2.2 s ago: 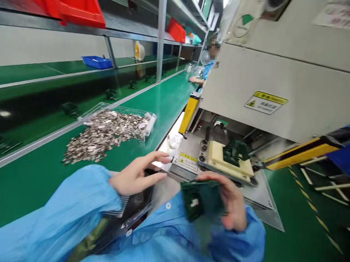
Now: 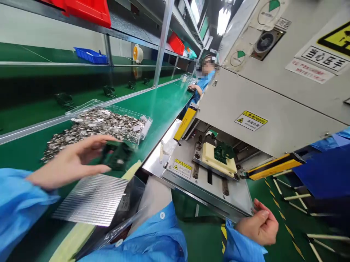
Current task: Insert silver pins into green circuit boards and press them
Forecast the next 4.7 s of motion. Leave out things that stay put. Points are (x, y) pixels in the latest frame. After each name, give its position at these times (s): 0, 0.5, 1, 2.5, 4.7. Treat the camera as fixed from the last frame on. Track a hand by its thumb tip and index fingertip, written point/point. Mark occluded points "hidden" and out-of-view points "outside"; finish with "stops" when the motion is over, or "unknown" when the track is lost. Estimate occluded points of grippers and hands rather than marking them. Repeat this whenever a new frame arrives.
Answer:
right hand: (261, 209)/(257, 203) (123, 144)/(125, 153) (116, 138)/(123, 146) (117, 138)/(123, 145) (116, 137)/(121, 142)

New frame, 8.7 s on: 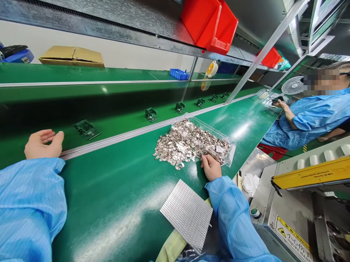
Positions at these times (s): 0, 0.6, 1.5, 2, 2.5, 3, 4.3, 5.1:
left hand: (64, 135)/(53, 131) (65, 137)/(54, 134) (155, 162)/(153, 144) (188, 163)/(181, 143) (183, 156)/(177, 137) (174, 157)/(164, 135) (131, 160)/(130, 156) (125, 172)/(125, 165)
right hand: (202, 156)/(201, 161) (203, 155)/(202, 164) (197, 158)/(198, 155) (185, 156)/(187, 150) (180, 147)/(180, 144) (187, 148)/(189, 151) (186, 143)/(186, 148) (186, 144)/(187, 147)

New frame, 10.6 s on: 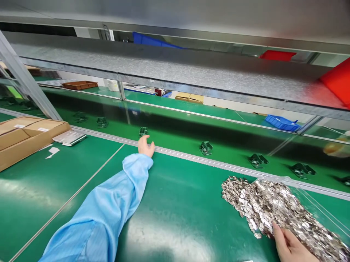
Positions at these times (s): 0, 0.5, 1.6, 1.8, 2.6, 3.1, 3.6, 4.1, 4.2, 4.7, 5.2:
green circuit board: (144, 132) (151, 133) outside hidden outside outside outside outside outside outside outside
small silver pin: hidden hidden (264, 232) (275, 238) outside outside outside outside hidden hidden hidden
left hand: (154, 142)/(151, 136) (151, 130)/(142, 127) (192, 218)/(188, 190) (218, 229)/(202, 202) outside/(245, 250) outside outside outside outside outside outside
right hand: (272, 223)/(274, 236) (273, 226)/(275, 242) (267, 233)/(265, 235) (277, 236)/(279, 243) outside outside outside outside outside outside outside

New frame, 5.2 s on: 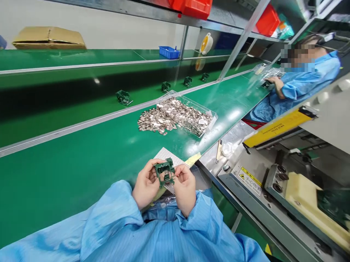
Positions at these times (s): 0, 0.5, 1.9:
green circuit board: (165, 172) (176, 156) (180, 161)
left hand: (168, 174)/(164, 164) (179, 162)/(173, 152) (176, 164)/(177, 154)
right hand: (169, 172)/(176, 175) (187, 177)/(181, 181) (180, 162)/(180, 163)

